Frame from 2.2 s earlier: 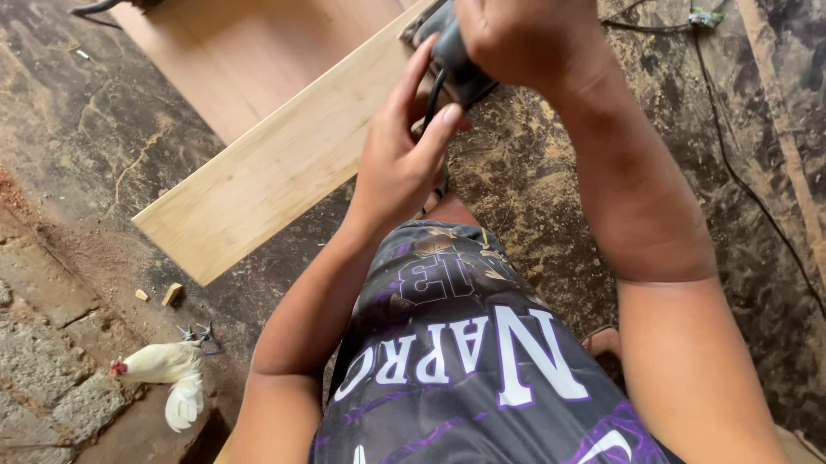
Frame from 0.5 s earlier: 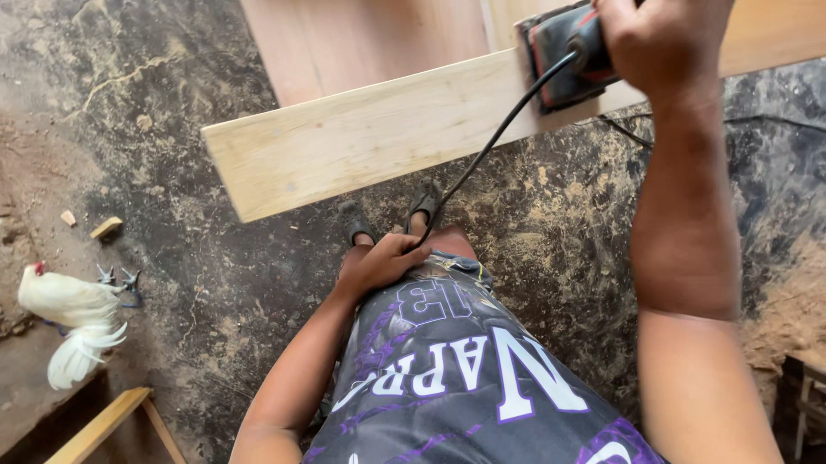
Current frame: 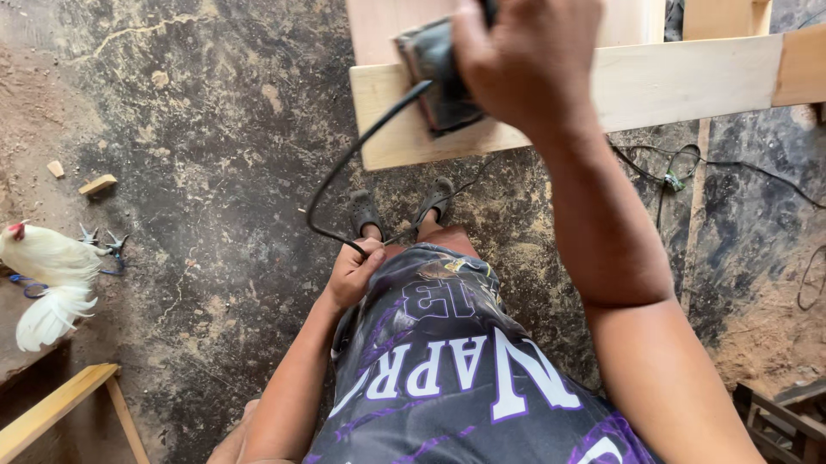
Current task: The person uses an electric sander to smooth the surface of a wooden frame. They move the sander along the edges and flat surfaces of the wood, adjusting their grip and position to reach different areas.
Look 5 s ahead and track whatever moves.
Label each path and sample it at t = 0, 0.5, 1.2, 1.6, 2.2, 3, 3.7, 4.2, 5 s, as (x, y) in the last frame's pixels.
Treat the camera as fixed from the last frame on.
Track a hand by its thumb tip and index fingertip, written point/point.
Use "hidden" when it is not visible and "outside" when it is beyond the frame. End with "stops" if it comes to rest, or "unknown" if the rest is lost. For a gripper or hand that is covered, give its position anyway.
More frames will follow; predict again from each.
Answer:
red and black corded electric sander: (445, 75) (402, 87) (608, 84) (480, 66) (535, 85) (583, 48) (627, 16) (374, 33) (722, 52)
left hand: (383, 253)/(383, 261) (368, 248)/(359, 269) (409, 235)/(399, 256) (366, 242)/(360, 267) (392, 230)/(379, 254) (538, 218)/(518, 227) (454, 240)/(452, 249) (354, 235)/(363, 249) (534, 214)/(516, 231)
right hand: (476, 9)/(481, 6) (394, 41)/(419, 29) (600, 64)/(642, 38) (450, 55)/(492, 15) (519, 80)/(559, 58) unknown

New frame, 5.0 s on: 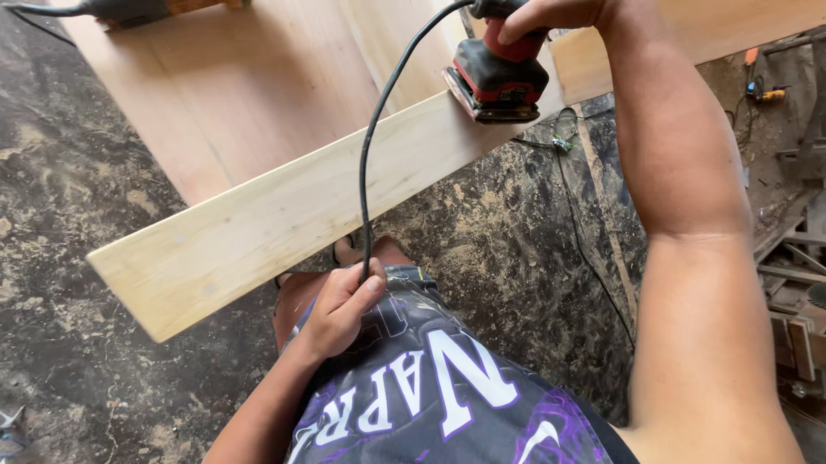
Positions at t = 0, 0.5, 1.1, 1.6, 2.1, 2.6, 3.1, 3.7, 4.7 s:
red and black corded electric sander: (501, 67) (534, 28) (480, 60) (526, 33) (396, 90) (482, 61) (447, 57) (132, 163) (471, 68)
left hand: (379, 281)/(372, 299) (419, 255)/(411, 274) (402, 250)/(394, 270) (404, 235)/(407, 251) (317, 320)/(316, 336) (329, 296)/(330, 319) (301, 291)/(312, 312) (199, 366)/(227, 382) (341, 299)/(341, 316)
right hand: (502, 38)/(489, 27) (543, 26)/(529, 13) (485, 44)/(483, 28) (546, 5)/outside (390, 77)/(345, 31) (459, 67)/(455, 48) (451, 37)/(453, 13) (109, 147)/(61, 95) (468, 47)/(466, 41)

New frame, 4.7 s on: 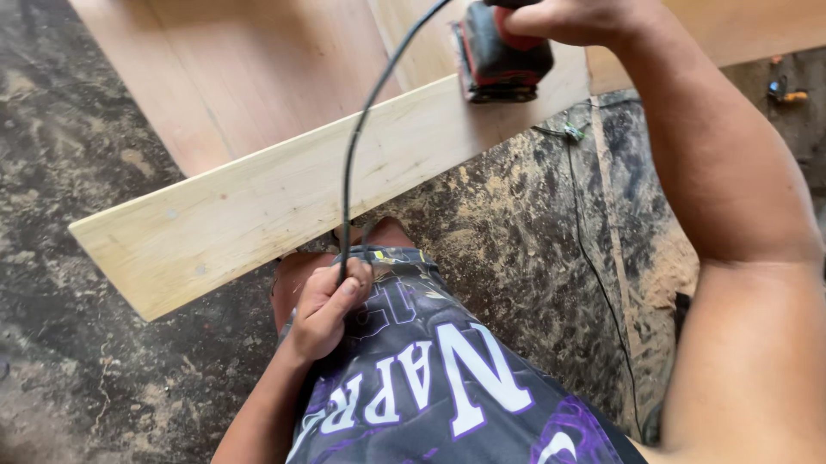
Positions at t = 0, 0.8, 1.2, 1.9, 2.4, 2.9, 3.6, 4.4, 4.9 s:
red and black corded electric sander: (505, 49) (77, 186) (233, 173) (501, 105) (478, 98) (587, 46) (365, 121) (9, 327) outside
left hand: (353, 284)/(351, 299) (224, 376)/(248, 381) (272, 357)/(276, 367) (446, 308)/(426, 309) (455, 299)/(454, 298) (472, 294)/(465, 299) (394, 351)/(399, 337) outside/(216, 459) (193, 462)/(217, 450)
right hand: (504, 26)/(502, 19) (98, 176)/outside (263, 174)/(196, 123) (523, 119)/(524, 61) (490, 148)/(492, 99) (610, 53)/(615, 25) (398, 126)/(370, 86) (57, 308)/outside outside

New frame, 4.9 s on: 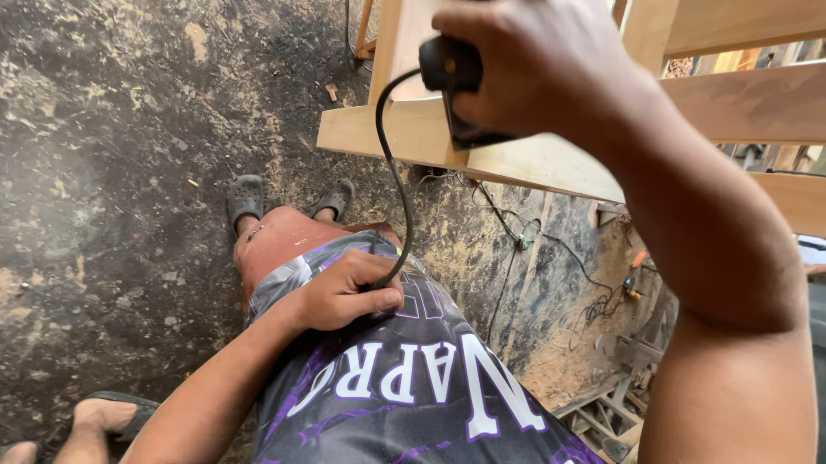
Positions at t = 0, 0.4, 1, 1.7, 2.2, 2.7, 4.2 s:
red and black corded electric sander: (462, 88) (390, 123) (436, 100) (413, 118) (466, 152) (488, 73) (442, 74)
left hand: (397, 299)/(393, 305) (398, 319)/(385, 319) (393, 315)/(387, 317) (408, 307)/(404, 315) (416, 306)/(410, 311) (418, 304)/(410, 314) (402, 298)/(399, 309)
right hand: (468, 91)/(458, 43) (436, 116)/(441, 100) (411, 107)/(418, 91) (448, 122)/(427, 84) (458, 159)/(451, 116) (507, 100)/(516, 47) (412, 102)/(418, 85)

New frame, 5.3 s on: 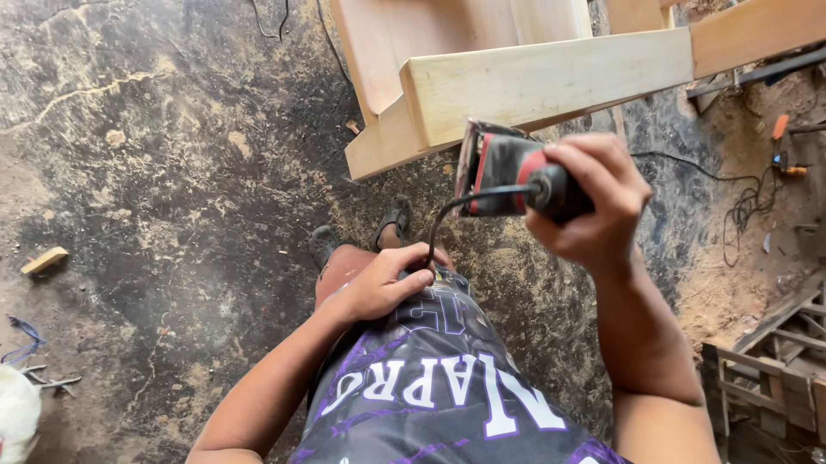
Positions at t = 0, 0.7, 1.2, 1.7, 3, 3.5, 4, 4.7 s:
red and black corded electric sander: (514, 175) (458, 82) (535, 81) (434, 95) (646, 86) (559, 90) (455, 125) (580, 131)
left hand: (431, 277)/(447, 264) (456, 265)/(465, 218) (444, 249)/(451, 243) (391, 211)/(400, 190) (565, 179)/(571, 197) (472, 212)/(469, 208) (406, 172)/(398, 123) (577, 165)/(566, 126)
right hand: (539, 188)/(551, 145) (485, 73)/(476, 23) (533, 85)/(552, 47) (422, 131)/(450, 72) (683, 85)/(668, 73) (559, 122)/(574, 71) (427, 164)/(461, 94) (586, 127)/(581, 110)

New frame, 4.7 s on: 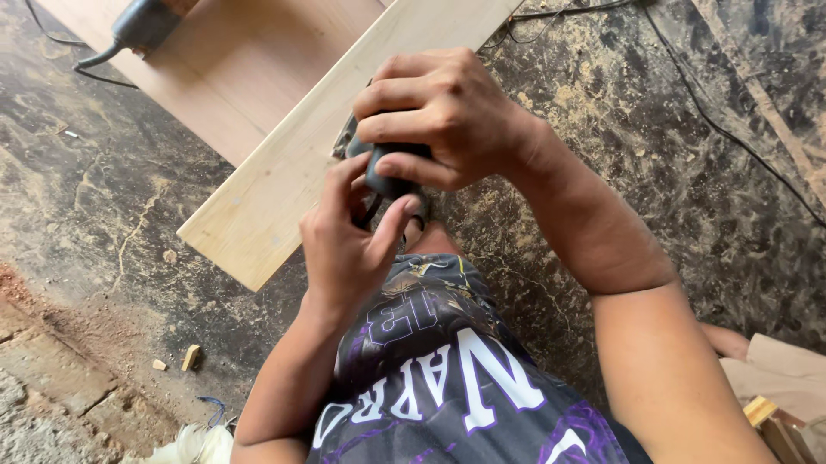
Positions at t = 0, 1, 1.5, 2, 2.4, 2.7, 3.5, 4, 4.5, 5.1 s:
red and black corded electric sander: (385, 161) hidden hidden (406, 83) (240, 220) (250, 191) (187, 254) (336, 85) (191, 402) (244, 294)
left hand: (409, 196)/(372, 158) (529, 143)/(513, 138) (414, 255)/(409, 275) (365, 296)/(363, 312) (324, 305)/(337, 325) (306, 312)/(317, 310) (237, 285)/(96, 207) (358, 125)/(292, 26) (156, 450)/(100, 382) (221, 312)/(195, 294)

